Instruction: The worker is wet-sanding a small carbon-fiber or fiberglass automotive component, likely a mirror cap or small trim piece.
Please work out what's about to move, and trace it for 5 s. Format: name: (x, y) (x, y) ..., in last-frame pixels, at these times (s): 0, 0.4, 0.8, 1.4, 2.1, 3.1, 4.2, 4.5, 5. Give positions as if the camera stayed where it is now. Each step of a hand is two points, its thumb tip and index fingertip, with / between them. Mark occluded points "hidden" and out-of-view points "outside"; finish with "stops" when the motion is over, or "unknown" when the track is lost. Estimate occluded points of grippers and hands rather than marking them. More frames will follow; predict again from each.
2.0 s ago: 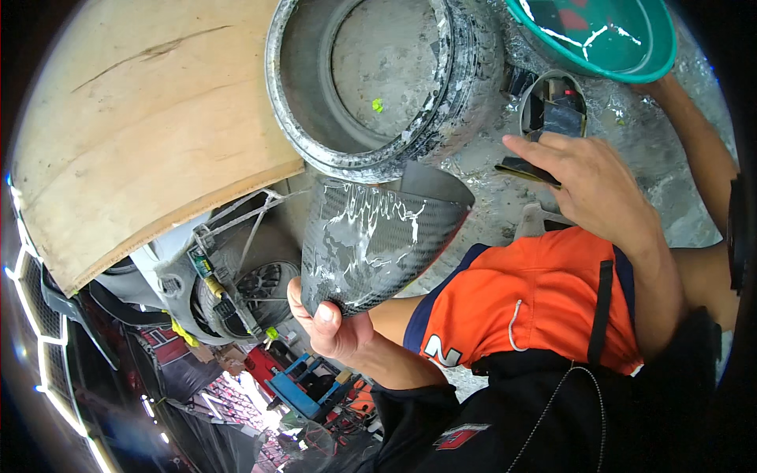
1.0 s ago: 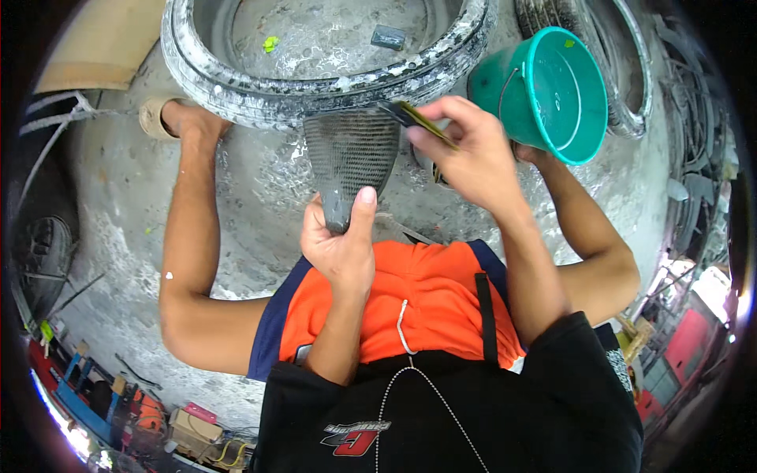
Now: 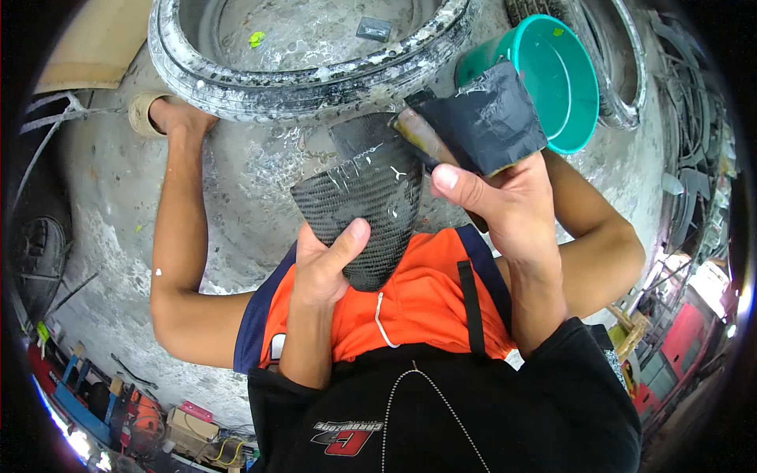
curved carbon-fiber mirror cap: (367, 206) (376, 203) (370, 205) (367, 204) (361, 202) (362, 204) (347, 198) (346, 204) (344, 221)
black sandpaper wrapped around a sanding stick: (475, 125) (509, 147) (475, 138) (445, 152) (434, 136) (509, 119) (431, 184) (418, 130) (523, 99)
left hand: (374, 226)/(370, 175) (369, 245)/(356, 158) (383, 245)/(339, 146) (392, 214)/(366, 146) (380, 214)/(362, 146) (363, 241)/(326, 141) (363, 196)/(339, 150) (359, 204)/(334, 158) (330, 242)/(288, 167)
right hand: (446, 165)/(449, 117) (469, 185)/(470, 146) (441, 178)/(436, 144) (419, 171)/(418, 165) (407, 165)/(406, 147) (478, 139)/(467, 97) (406, 185)/(410, 164) (387, 164)/(386, 146) (454, 119)/(447, 111)

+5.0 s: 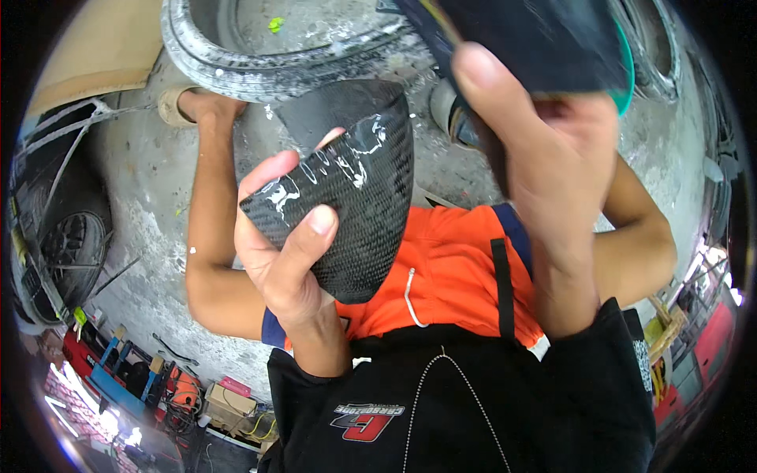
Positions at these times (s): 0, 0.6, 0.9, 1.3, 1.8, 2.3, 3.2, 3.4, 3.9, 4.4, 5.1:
curved carbon-fiber mirror cap: (345, 192) (320, 201) (304, 200) (321, 192) (326, 181) (333, 171) (330, 181) (329, 172) (356, 203) (337, 211) (320, 208)
black sandpaper wrapped around a sanding stick: (520, 41) (394, 267) (439, 281) (453, 135) (413, 108) (418, 101) (402, 103) (410, 120) (535, 55) (429, 244) (516, 219)
left hand: (329, 214)/(287, 144) (305, 250)/(268, 184) (281, 226)/(246, 151) (313, 208)/(275, 140) (349, 182)/(320, 137) (355, 174)/(331, 131) (337, 180)/(308, 138) (346, 177)/(321, 136) (346, 218)/(312, 164) (304, 254)/(262, 174) (266, 212)/(254, 141)
right hand: (443, 72)/(438, 66) (456, 255)/(364, 178) (464, 287)/(414, 258) (402, 152)/(402, 113) (374, 127)/(379, 109) (381, 125)/(385, 104) (362, 129)/(371, 126) (373, 130)/(381, 118) (456, 10)/outside (515, 221)/(387, 159) (531, 203)/(499, 163)

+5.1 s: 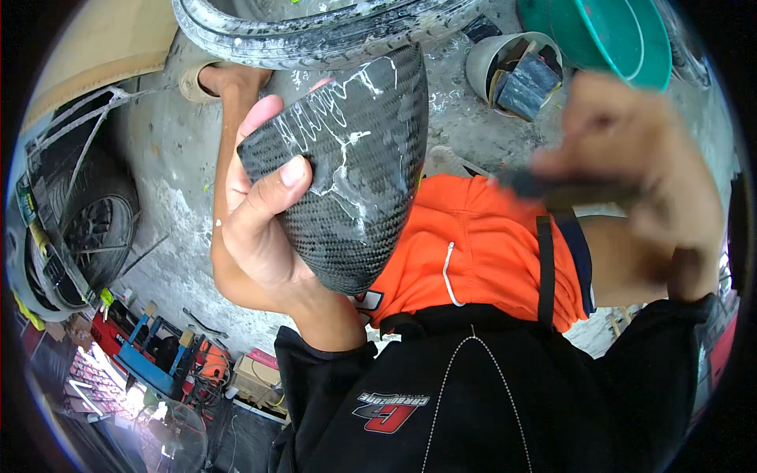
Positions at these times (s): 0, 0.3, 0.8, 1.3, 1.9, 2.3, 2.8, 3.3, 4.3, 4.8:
curved carbon-fiber mirror cap: (349, 171) (344, 155) (379, 127) (414, 148) (418, 152) (409, 140) (444, 123) (483, 73) (423, 79) (408, 81)
black sandpaper wrapped around a sanding stick: (568, 189) (624, 13) (625, 18) (527, 166) (514, 235) (623, 126) (547, 193) (633, 58) (550, 38) (539, 70)
left hand: (287, 176)/(273, 102) (280, 152)/(294, 82) (292, 105)/(337, 47) (345, 127)/(388, 68) (338, 151)/(389, 80) (318, 128)/(373, 48) (402, 91)/(432, 22) (446, 20)/outside (441, 48)/(442, 10) (422, 51)/(423, 14)
right hand: (583, 172)/(549, 124) (618, 26)/(627, 23) (615, 34)/(617, 24) (581, 147)/(447, 67) (565, 166)/(442, 135) (625, 168)/(603, 32) (598, 192)/(518, 66) (571, 29)/outside (500, 31)/(506, 17) (475, 38)/(494, 16)

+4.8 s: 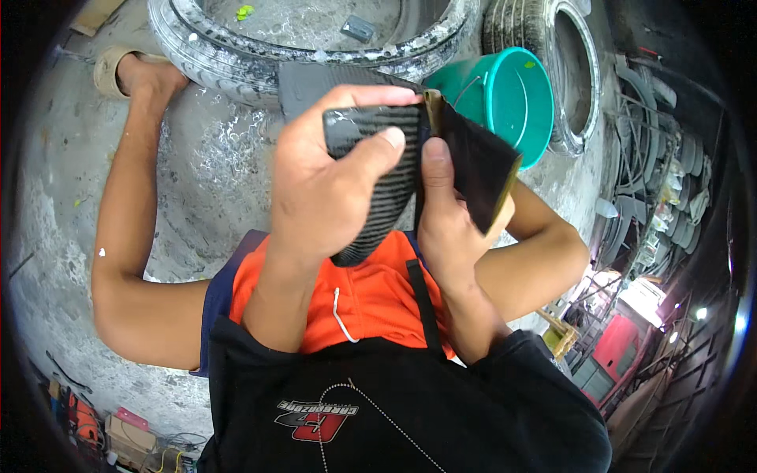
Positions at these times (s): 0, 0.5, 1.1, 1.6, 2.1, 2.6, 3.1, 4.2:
curved carbon-fiber mirror cap: (373, 144) (371, 149) (397, 152) (379, 170) (395, 163) (396, 169) (401, 169) (383, 118)
black sandpaper wrapped around a sanding stick: (471, 157) (481, 129) (528, 92) (491, 232) (428, 294) (475, 194) (461, 242) (495, 172)
left hand: (397, 125)/(407, 95) (388, 130)/(398, 89) (402, 147)/(410, 103) (336, 116)/(369, 70) (361, 126)/(379, 84) (389, 139)/(399, 96) (384, 149)/(400, 101) (418, 163)/(409, 114)
right hand: (432, 123)/(451, 111) (430, 117)/(448, 121) (487, 82)/(508, 69) (497, 217)/(464, 129) (435, 266)/(379, 254) (492, 171)/(434, 136) (470, 218)/(427, 167) (461, 131)/(457, 124)

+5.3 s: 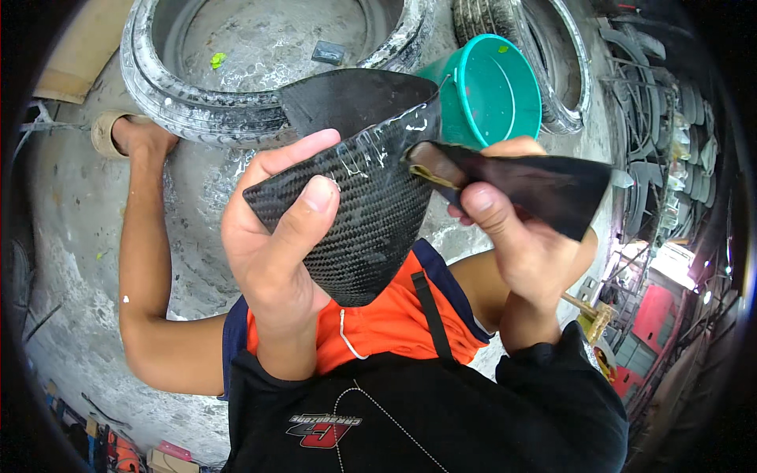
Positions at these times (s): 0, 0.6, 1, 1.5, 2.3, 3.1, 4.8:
curved carbon-fiber mirror cap: (361, 183) (331, 176) (325, 171) (370, 176) (333, 178) (329, 172) (288, 169)
black sandpaper wrapped around a sanding stick: (511, 184) (434, 178) (429, 195) (588, 94) (539, 96) (424, 145) (415, 137)
left hand: (321, 183)/(324, 132) (333, 177)/(321, 138) (343, 171)/(331, 136) (341, 186)/(334, 144) (290, 160)/(309, 103) (344, 164)/(342, 119) (305, 173)/(291, 128)
right hand: (460, 197)/(472, 157) (398, 177)/(410, 143) (405, 179)/(408, 160) (479, 97)/(492, 75) (526, 115)/(526, 103) (389, 152)/(400, 111) (359, 136)/(366, 92)

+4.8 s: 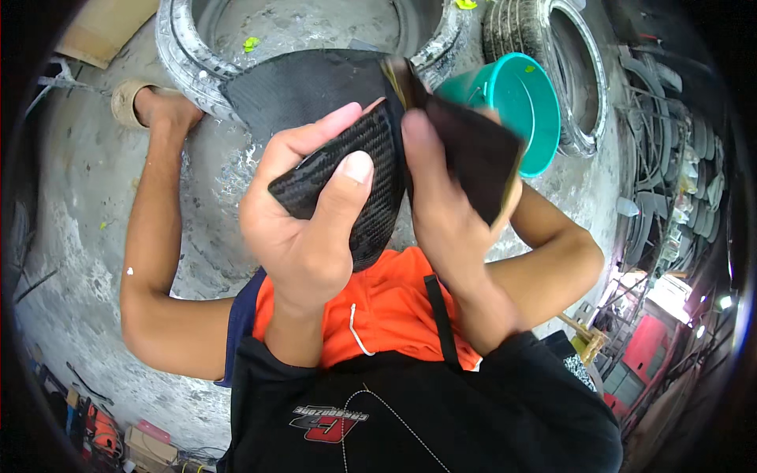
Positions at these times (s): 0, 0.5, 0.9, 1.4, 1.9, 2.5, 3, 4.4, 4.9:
curved carbon-fiber mirror cap: (341, 154) (340, 157) (348, 165) (381, 160) (337, 167) (331, 163) (323, 158) (352, 172) (370, 165)
black sandpaper wrapped around a sanding stick: (459, 142) (452, 168) (404, 64) (462, 186) (434, 140) (423, 136) (525, 191) (525, 121) (546, 123)
left hand: (358, 160)/(347, 114) (377, 146)/(374, 116) (361, 147)/(354, 111) (384, 159)/(384, 107) (384, 160)/(385, 123) (378, 154)/(381, 119) (313, 151)/(306, 96) (314, 165)/(325, 101) (379, 150)/(371, 105)
right hand: (405, 134)/(420, 93) (408, 140)/(418, 105) (403, 95)/(408, 60) (424, 162)/(440, 129) (410, 139)/(423, 101) (404, 132)/(412, 99) (467, 189)/(476, 132) (525, 129)/(531, 118) (526, 129)/(523, 106)

